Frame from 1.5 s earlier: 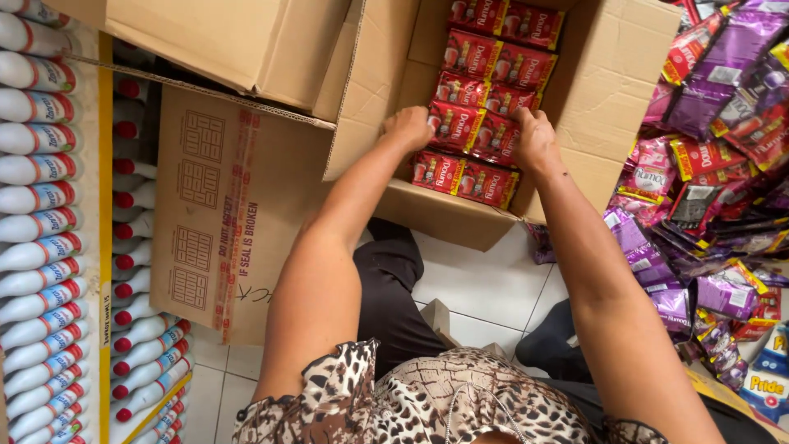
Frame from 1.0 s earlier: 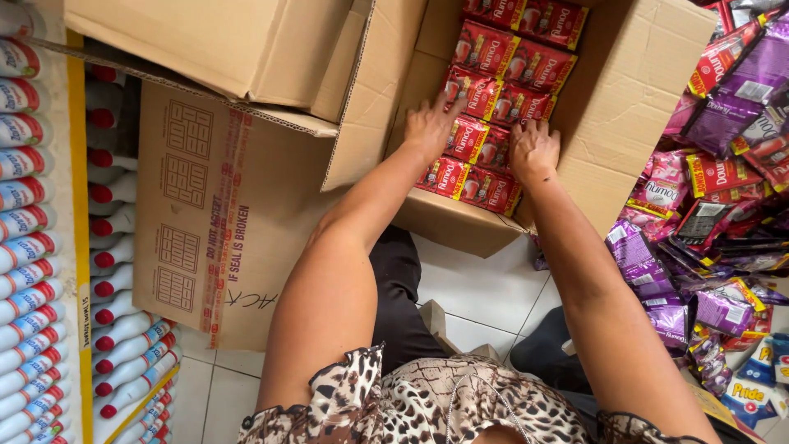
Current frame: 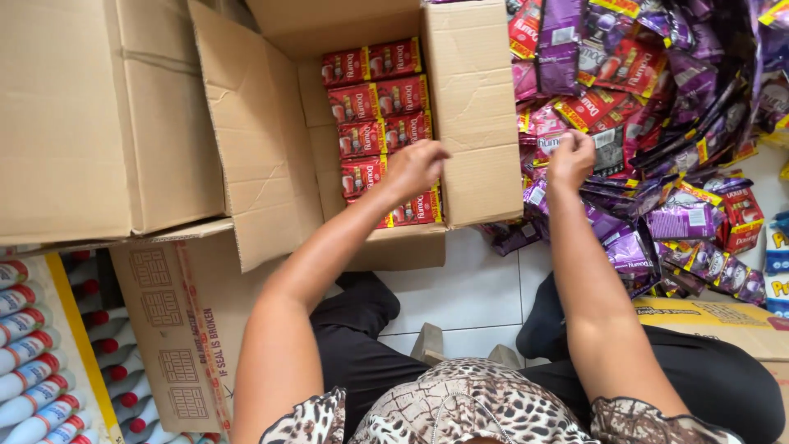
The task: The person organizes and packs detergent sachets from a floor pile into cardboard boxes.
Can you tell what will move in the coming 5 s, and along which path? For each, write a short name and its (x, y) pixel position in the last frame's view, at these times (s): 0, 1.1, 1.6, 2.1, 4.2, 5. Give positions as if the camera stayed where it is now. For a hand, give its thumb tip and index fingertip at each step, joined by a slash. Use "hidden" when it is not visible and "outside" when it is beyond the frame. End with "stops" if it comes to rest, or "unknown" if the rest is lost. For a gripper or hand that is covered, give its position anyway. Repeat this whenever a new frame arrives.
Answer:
long red Downy sachet strip: (592, 113) (569, 144) (580, 174) (647, 233) (619, 200) (666, 194)
left hand: (440, 160)/(447, 154) (532, 173)/(527, 170) (547, 176)/(547, 172) (601, 247)/(607, 205) (478, 260)/(471, 237) (547, 247)/(564, 237)
right hand: (565, 134)/(566, 133) (564, 179)/(565, 182) (591, 213)/(593, 201) outside outside outside

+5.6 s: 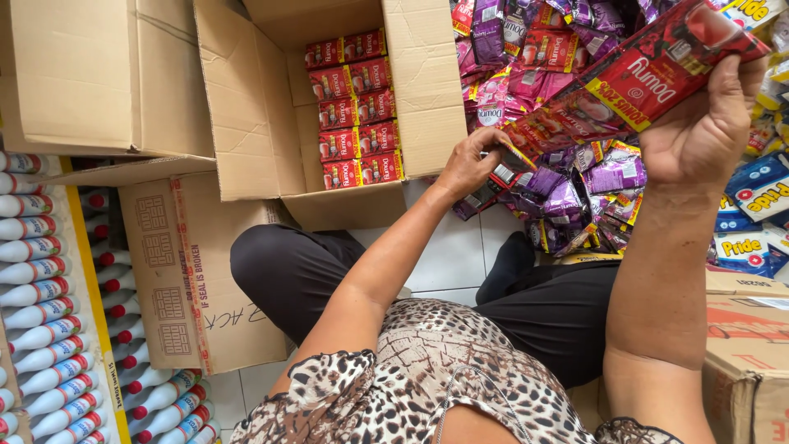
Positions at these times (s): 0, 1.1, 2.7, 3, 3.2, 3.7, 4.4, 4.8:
long red Downy sachet strip: (592, 109) (573, 129) (623, 146) (643, 125) (629, 142) (555, 165) (447, 131) (425, 141)
left hand: (504, 151)/(508, 143) (481, 171)/(484, 155) (475, 138)/(467, 131) (512, 168)/(516, 146) (553, 216)/(568, 159) (551, 165)/(555, 135) (381, 91)/(390, 77) (369, 99)/(376, 84)
right hand: (737, 61)/(742, 45) (723, 91)/(725, 78) unknown

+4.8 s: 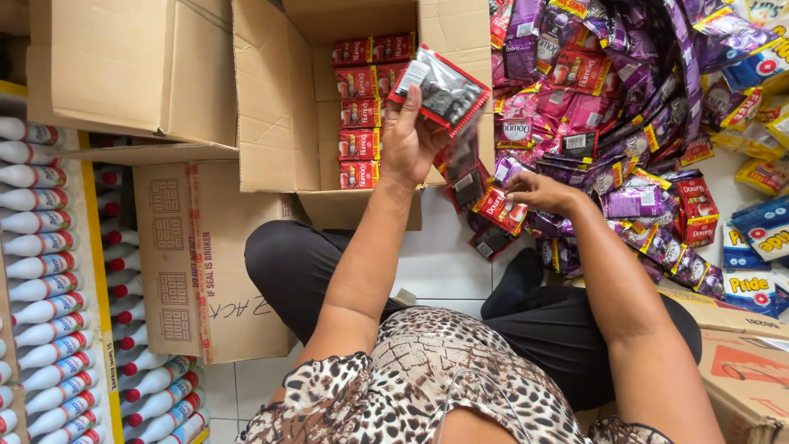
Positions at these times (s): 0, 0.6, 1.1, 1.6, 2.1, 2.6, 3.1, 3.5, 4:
long red Downy sachet strip: (454, 138) (448, 141) (447, 137) (472, 162) (479, 159) (480, 157) (509, 172) (529, 185) (546, 200)
left hand: (412, 89)/(419, 75) (403, 88)/(427, 70) (384, 89)/(397, 71) (442, 121)/(447, 111) (458, 155)/(475, 171) (490, 171)/(492, 152) (480, 169)/(486, 176) (495, 208)/(488, 182) (488, 189)/(488, 183)
right hand: (508, 199)/(505, 193) (483, 164)/(498, 125) (513, 173)/(514, 168) (575, 162)/(544, 157) (510, 152)/(512, 145) (513, 157)/(513, 137) (569, 157)/(573, 143) (619, 156)/(622, 152) (705, 211)/(692, 203)

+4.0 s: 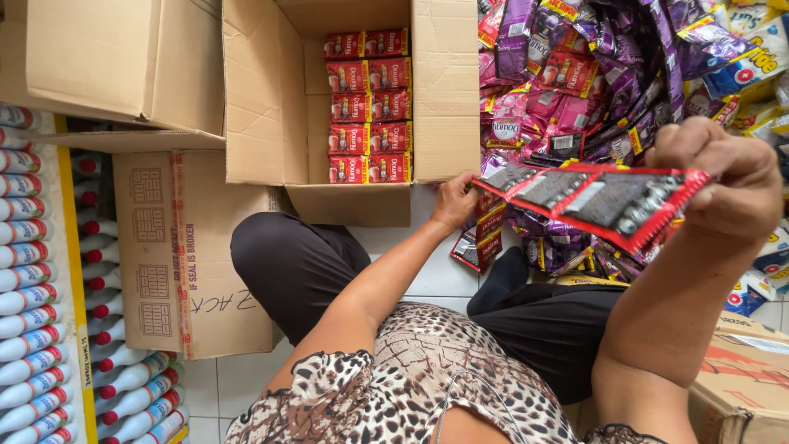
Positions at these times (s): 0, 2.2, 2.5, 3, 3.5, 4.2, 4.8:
long red Downy sachet strip: (542, 194) (532, 190) (505, 178) (495, 175) (487, 172) (496, 159) (514, 158)
left hand: (483, 183)/(483, 177) (450, 162)/(453, 148) (475, 146)/(480, 126) (467, 159)/(494, 139) (477, 163)/(481, 152) (470, 163)/(485, 149) (500, 157)/(498, 149)
right hand: (703, 202)/(690, 195) (700, 200)/(695, 203) (567, 182)/(567, 180) (517, 164)/(522, 162) (504, 151)/(503, 149) (514, 141)/(512, 137) (527, 163)/(540, 109)

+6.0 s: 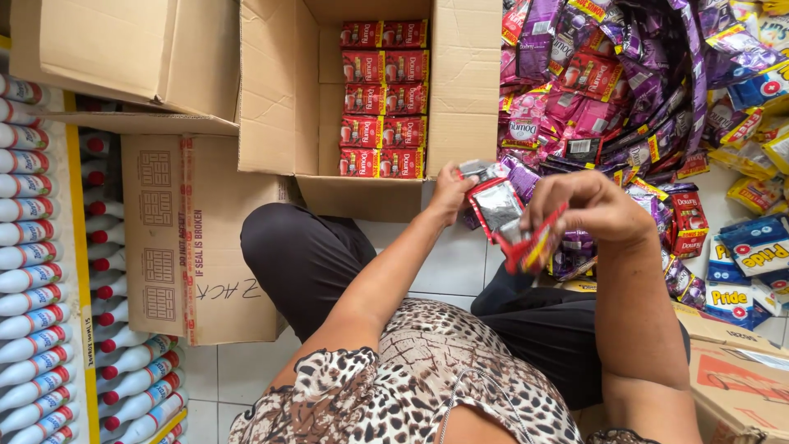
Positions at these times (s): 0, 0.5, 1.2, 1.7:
long red Downy sachet strip: (509, 217) (529, 155) (502, 161) (459, 137)
left hand: (475, 178)/(459, 162) (486, 167)/(488, 99) (496, 182)/(493, 138) (454, 159)/(459, 102)
right hand: (555, 225)/(559, 229) (564, 128)/(573, 125) (520, 151)/(527, 108) (478, 102)/(480, 100)

